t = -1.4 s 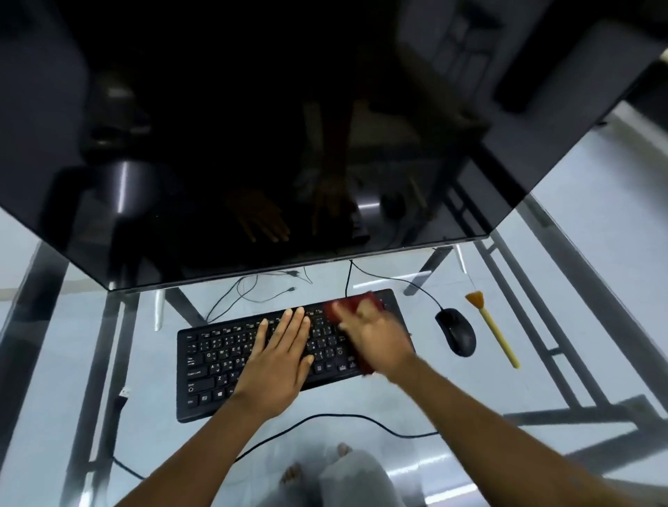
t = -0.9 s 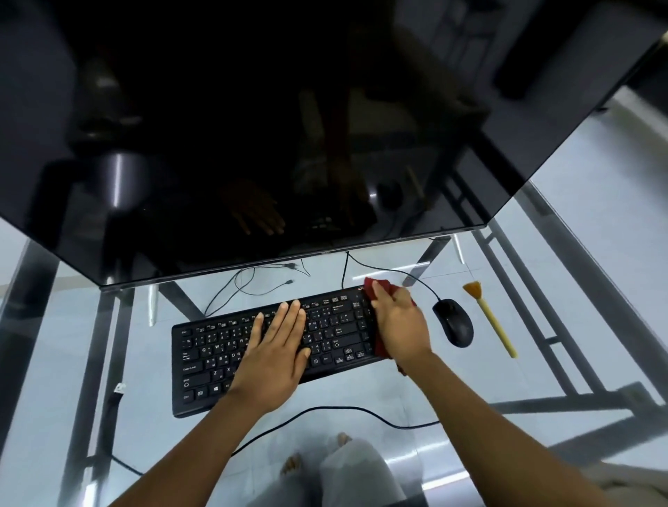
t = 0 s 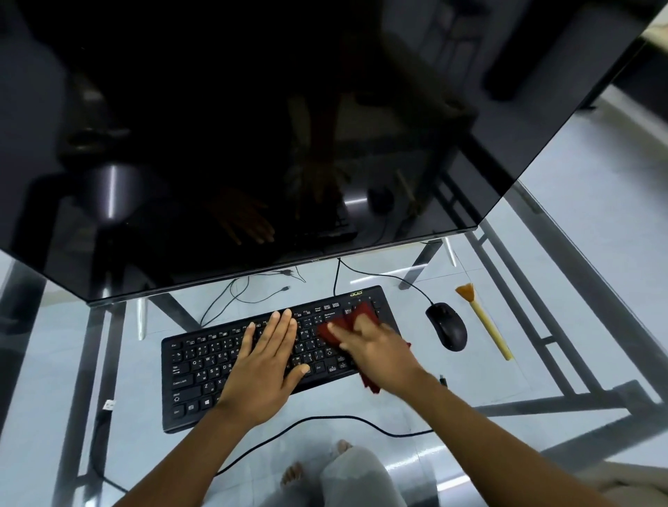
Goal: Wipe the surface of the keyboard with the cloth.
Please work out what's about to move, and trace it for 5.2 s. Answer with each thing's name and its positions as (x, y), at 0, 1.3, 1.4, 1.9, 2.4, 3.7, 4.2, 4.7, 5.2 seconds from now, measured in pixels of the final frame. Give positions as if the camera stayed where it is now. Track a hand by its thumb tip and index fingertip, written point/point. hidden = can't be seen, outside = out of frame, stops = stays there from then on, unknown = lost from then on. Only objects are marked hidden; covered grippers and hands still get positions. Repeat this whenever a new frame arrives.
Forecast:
red cleaning cloth: (355, 332) (358, 341) (334, 354) (317, 327) (282, 346) (230, 364) (226, 343) (226, 355) (279, 344)
left hand: (304, 363)/(291, 321) (270, 388)/(232, 321) (265, 395)/(230, 325) (266, 396)/(233, 324) (266, 395)/(234, 331) (215, 412)/(163, 336) stops
right hand: (346, 348)/(336, 326) (337, 368)/(324, 342) (327, 381)/(306, 362) (299, 344)/(291, 320) (269, 370)/(254, 347) (222, 400)/(192, 377) (208, 352)/(196, 327) (198, 395)/(177, 360) (263, 363)/(245, 344)

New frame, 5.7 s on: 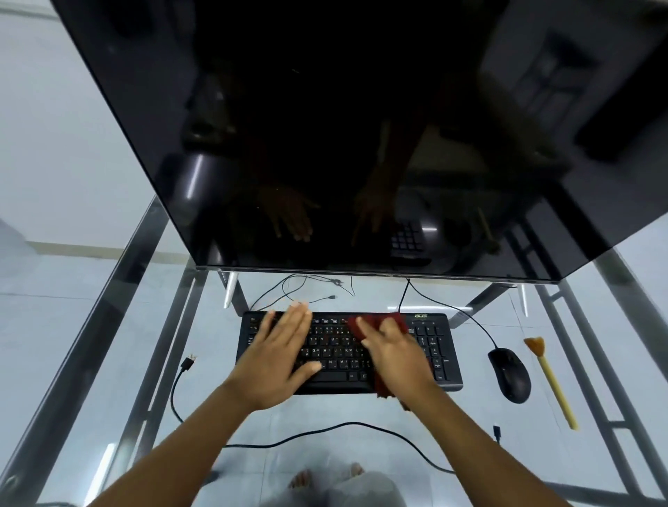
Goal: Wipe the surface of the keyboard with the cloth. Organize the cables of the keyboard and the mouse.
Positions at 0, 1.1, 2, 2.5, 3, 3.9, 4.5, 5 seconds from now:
red cleaning cloth: (380, 337) (392, 348) (445, 341) (617, 386) (594, 391) (598, 387) stops
black keyboard: (347, 352) (347, 352) (347, 352) (347, 352) (347, 352) (354, 351) (348, 331) (346, 318)
left hand: (320, 361)/(309, 309) (350, 366)/(343, 326) (400, 358)/(392, 317) (509, 362)/(506, 330) (543, 369)/(543, 334) (321, 355)/(294, 328) (281, 331)/(254, 308) (251, 331)/(246, 332)
right hand: (366, 344)/(363, 320) (373, 363)/(369, 337) (442, 338)/(436, 320) (603, 345)/(599, 347) (578, 361)/(575, 343) (436, 345)/(454, 324) (432, 328)/(439, 326) (437, 338)/(438, 333)

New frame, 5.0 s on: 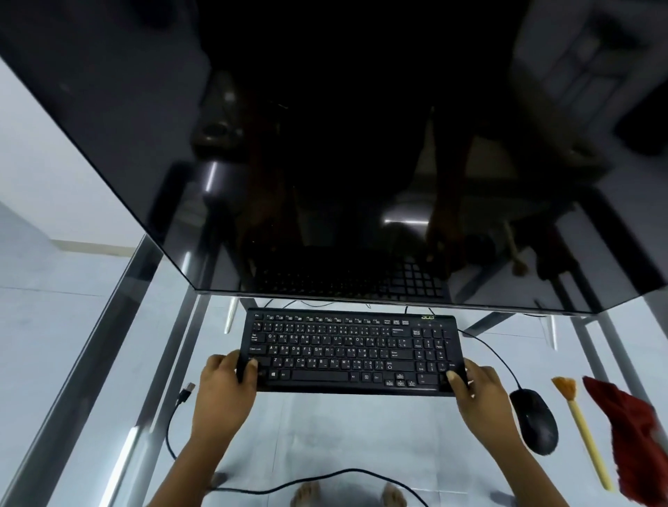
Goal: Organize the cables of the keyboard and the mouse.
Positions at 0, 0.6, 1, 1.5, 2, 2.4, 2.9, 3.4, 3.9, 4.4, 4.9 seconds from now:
black keyboard: (352, 351) (347, 331) stops
black wired mouse: (534, 420) (534, 420) (534, 420) (526, 410) (518, 341) (521, 339) (529, 331) (527, 336) stops
black USB cable: (334, 474) (334, 474) (334, 474) (334, 474) (334, 474) (334, 474) (334, 474) (320, 464) (297, 486) outside outside
left hand: (250, 362)/(246, 362) (247, 340)/(242, 337) (251, 334)/(248, 340) (345, 357)/(328, 326) (376, 360)/(352, 337) (376, 360)/(351, 337) (359, 358)/(338, 324) (202, 415)/(187, 399) (230, 346)/(230, 334) (538, 298)/(514, 353) unknown
right hand: (452, 375)/(453, 369) (442, 346)/(449, 335) (441, 342)/(448, 331) (510, 417)/(524, 387) (516, 342)/(528, 326) (519, 353)/(534, 333) (506, 355)/(519, 335) (286, 369)/(284, 338) (274, 354)/(288, 304) (527, 318)/(524, 372) outside

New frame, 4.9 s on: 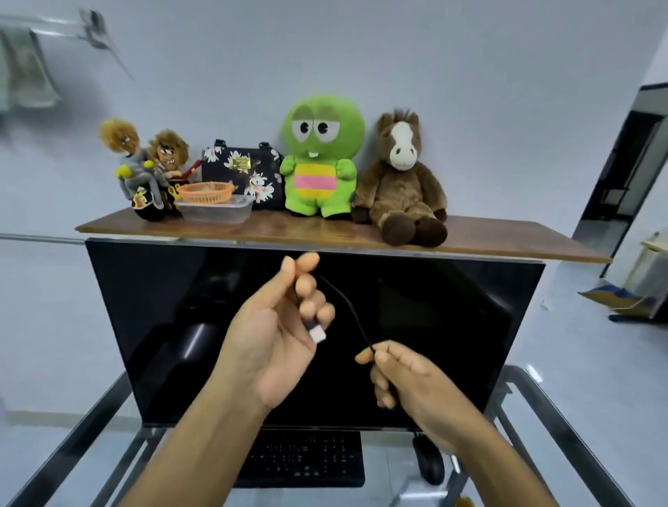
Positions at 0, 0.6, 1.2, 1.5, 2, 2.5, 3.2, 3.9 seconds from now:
black USB cable: (350, 306) (343, 331) (328, 349) (299, 328) (334, 351) (333, 349) (365, 383) (398, 468)
left hand: (296, 257)/(319, 259) (336, 318)/(337, 365) (328, 325)/(326, 362) (291, 285)/(319, 299) (329, 320)/(338, 375) (316, 301)/(323, 337) (347, 371)/(357, 385) (387, 455)/(391, 470)
right hand: (374, 351)/(356, 364) (354, 299)/(347, 307) (333, 336)/(327, 338) (333, 323)/(322, 333) (329, 319)/(336, 318) (350, 316)/(325, 334) (381, 369)/(368, 369) (418, 463)/(415, 468)

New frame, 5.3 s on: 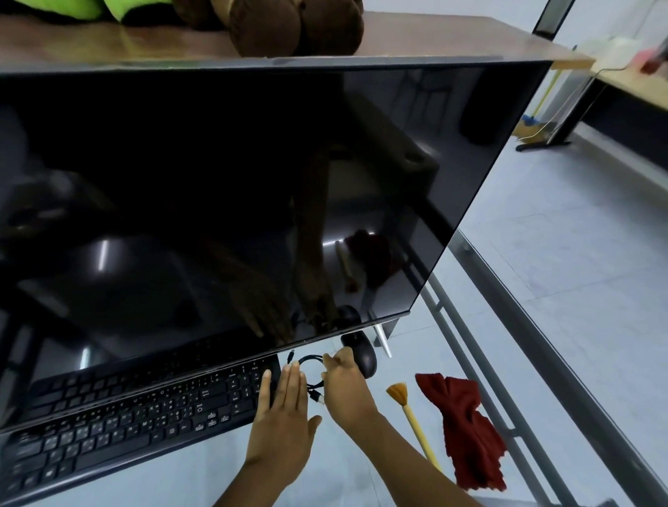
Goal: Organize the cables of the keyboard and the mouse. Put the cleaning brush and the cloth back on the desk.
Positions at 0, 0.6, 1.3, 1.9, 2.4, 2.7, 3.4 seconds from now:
red cleaning cloth: (466, 430) (466, 430) (460, 432) (519, 371) outside outside (467, 24)
yellow cleaning brush: (415, 426) (422, 435) (428, 444) (458, 410) outside outside (417, 16)
left hand: (317, 406)/(291, 389) (351, 402)/(323, 377) (407, 404)/(400, 410) (438, 346)/(431, 360) (624, 17)/(600, 58) outside (393, 19)/(394, 26)
right hand: (324, 393)/(330, 390) (365, 356)/(361, 341) (452, 396)/(467, 395) (508, 325)/(503, 323) outside/(663, 19) outside (451, 8)/(460, 12)

